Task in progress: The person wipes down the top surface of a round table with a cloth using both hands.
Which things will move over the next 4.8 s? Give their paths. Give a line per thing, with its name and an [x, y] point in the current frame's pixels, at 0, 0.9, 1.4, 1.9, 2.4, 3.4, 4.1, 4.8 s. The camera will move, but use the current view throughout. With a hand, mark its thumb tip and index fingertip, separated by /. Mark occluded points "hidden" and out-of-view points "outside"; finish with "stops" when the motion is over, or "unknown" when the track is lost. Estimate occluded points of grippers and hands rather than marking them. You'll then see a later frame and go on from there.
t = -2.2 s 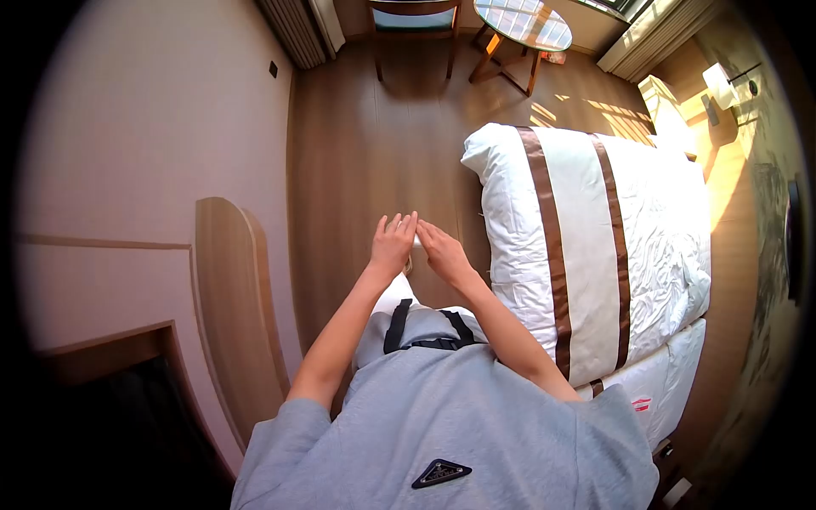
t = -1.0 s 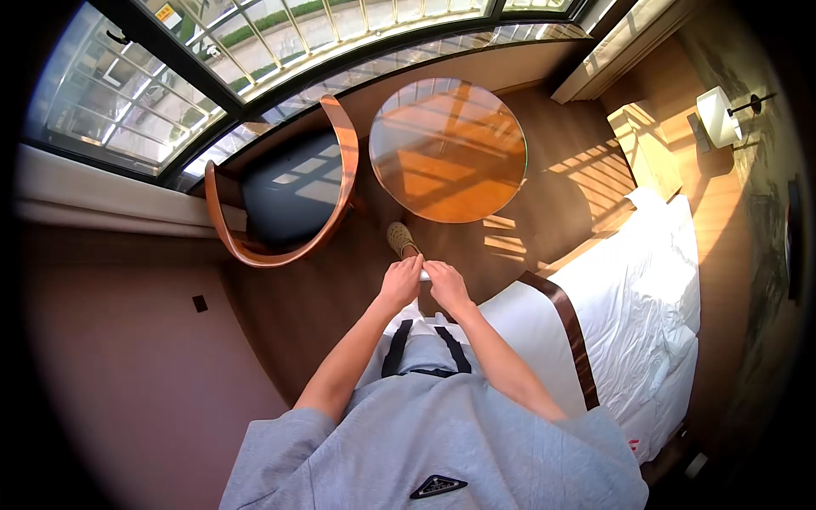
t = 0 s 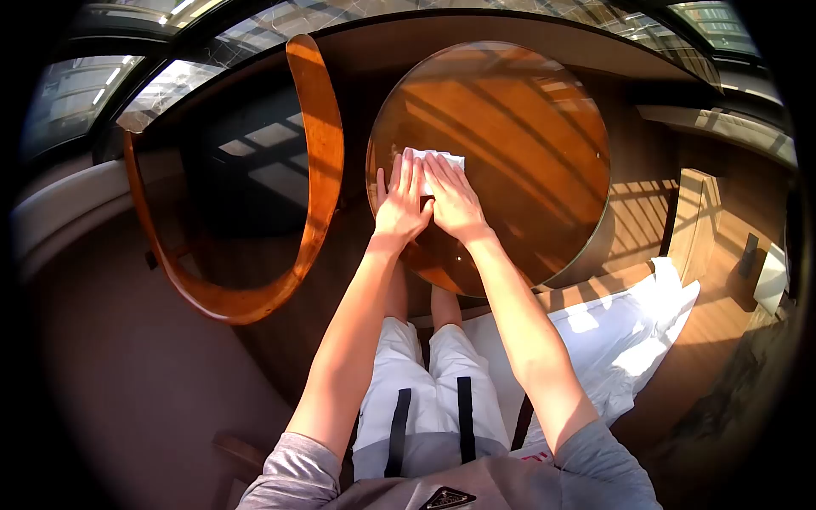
white cloth: [436, 172] [417, 136] [422, 114] [425, 103] [445, 110] [435, 85] [471, 58] [451, 92]
left hand: [431, 197]/[417, 158] [382, 184]/[364, 162] [390, 183]/[364, 164] [394, 181]/[365, 164] [392, 184]/[364, 164] [434, 160]/[423, 128] [433, 157]/[422, 126] unknown
right hand: [433, 196]/[426, 161] [405, 161]/[392, 140] [409, 138]/[394, 121] [413, 121]/[401, 103] [433, 130]/[424, 110] [425, 104]/[415, 83] [462, 68]/[454, 50] [451, 99]/[432, 88]

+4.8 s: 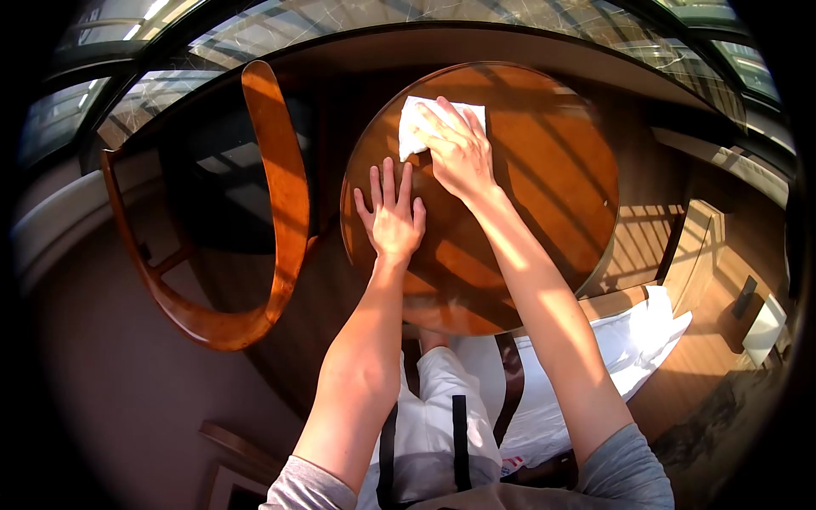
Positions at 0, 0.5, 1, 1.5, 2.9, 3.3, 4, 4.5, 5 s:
white cloth: [440, 126] [459, 117] [463, 114] [465, 115] [492, 178] [522, 145] [534, 84] [532, 83] [548, 92]
right hand: [439, 135]/[418, 121] [447, 128]/[436, 119] [458, 133]/[446, 112] [445, 137]/[446, 105] [476, 202]/[472, 174] [508, 164]/[505, 138] [518, 97]/[516, 70] [521, 99]/[518, 75] [534, 110]/[529, 85]

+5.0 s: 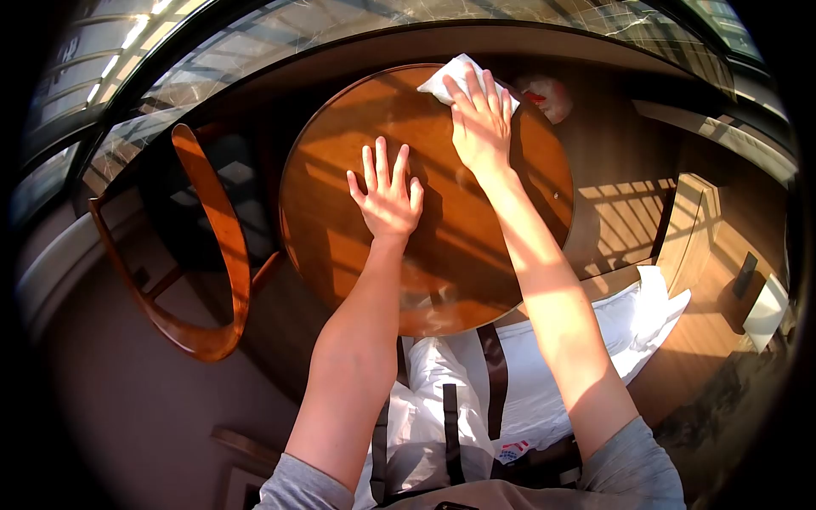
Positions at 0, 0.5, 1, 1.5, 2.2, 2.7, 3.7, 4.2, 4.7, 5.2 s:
white cloth: [467, 85] [481, 98] [485, 118] [492, 124] [459, 153] [473, 133] [464, 153] [484, 185] [515, 101] [511, 120]
left hand: [412, 179]/[401, 147] [410, 181]/[400, 149] [411, 177]/[400, 145] [410, 177]/[401, 145] [413, 178]/[402, 144] [416, 173]/[406, 140] [415, 179]/[404, 146] [409, 175]/[400, 142] [443, 189]/[441, 156] [443, 190]/[441, 156]
right hand: [453, 108]/[443, 82] [470, 117]/[460, 89] [472, 141]/[463, 114] [484, 144]/[473, 118] [452, 173]/[437, 150] [462, 153]/[461, 123] [450, 178]/[448, 141] [474, 204]/[466, 177] [499, 110]/[502, 84] [499, 140]/[496, 112]

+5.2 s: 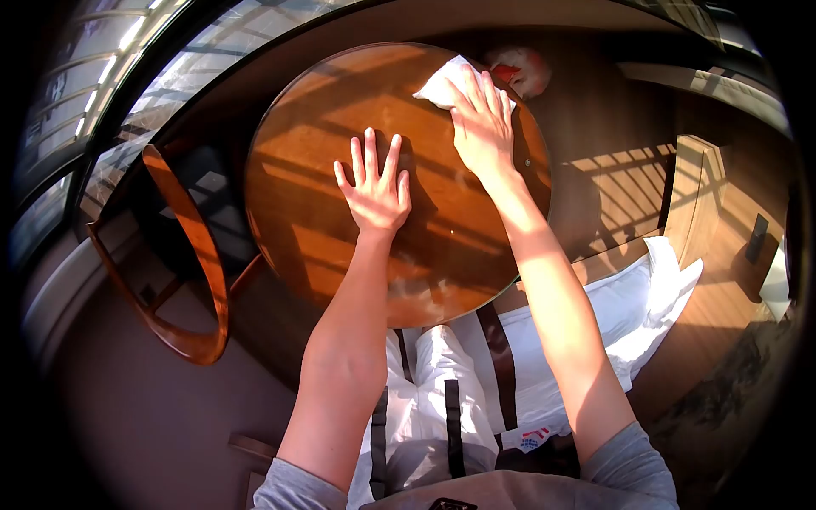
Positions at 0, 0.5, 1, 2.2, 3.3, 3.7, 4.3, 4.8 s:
white cloth: [463, 87] [443, 149] [440, 156] [452, 68] [457, 112] [445, 170] [444, 164] [439, 155]
right hand: [454, 111]/[444, 81] [436, 173]/[419, 149] [432, 181]/[416, 156] [444, 83]/[429, 56] [452, 134]/[436, 107] [441, 191]/[423, 172] [438, 177]/[416, 170] [429, 171]/[409, 158]

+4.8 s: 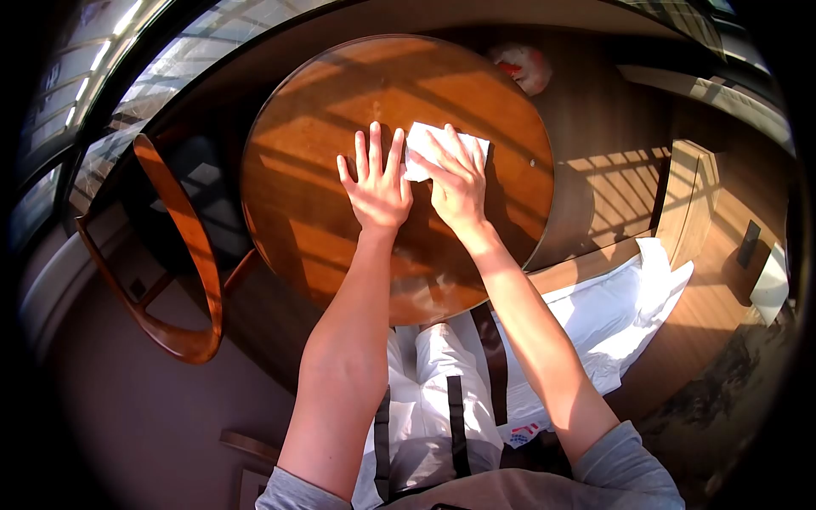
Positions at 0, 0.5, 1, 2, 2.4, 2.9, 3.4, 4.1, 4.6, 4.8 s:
white cloth: [445, 152] [488, 78] [456, 166] [497, 97] [497, 77] [502, 72] [496, 76] [487, 78] stops
left hand: [400, 167]/[397, 130] [398, 165]/[396, 130] [398, 163]/[395, 128] [430, 159]/[430, 125] stops
right hand: [435, 168]/[415, 154] [484, 94]/[462, 76] [450, 186]/[431, 162] [482, 110]/[507, 69] [489, 85]/[500, 83] [506, 79]/[507, 84] [504, 82]/[507, 62] unknown

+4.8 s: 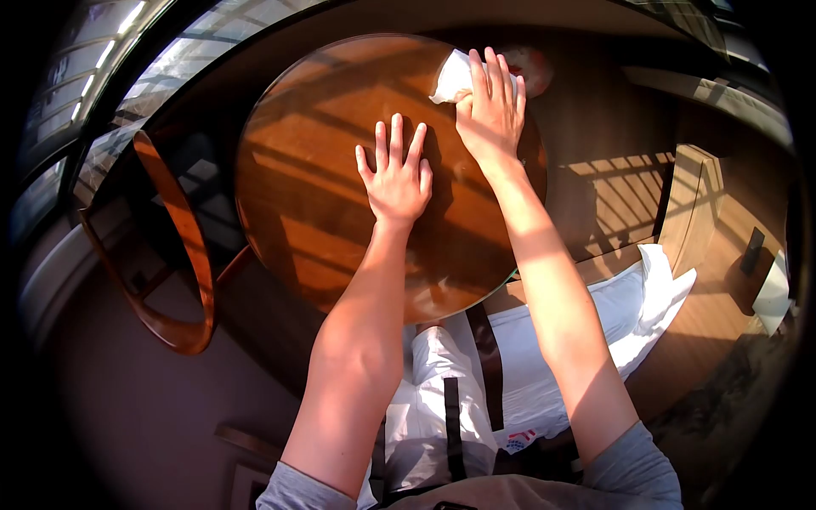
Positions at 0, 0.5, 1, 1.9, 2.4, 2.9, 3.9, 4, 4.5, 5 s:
white cloth: [472, 79] [476, 100] [471, 117] [451, 61] [470, 109] [481, 149] [470, 132] [474, 153] [474, 120] [461, 93]
right hand: [468, 90]/[473, 51] [462, 121]/[459, 87] [458, 139]/[450, 106] [439, 79]/[435, 48] [453, 128]/[453, 99] [463, 165]/[467, 141] [455, 151]/[450, 117] [460, 176]/[453, 139] [457, 141]/[454, 106] [449, 114]/[441, 80]

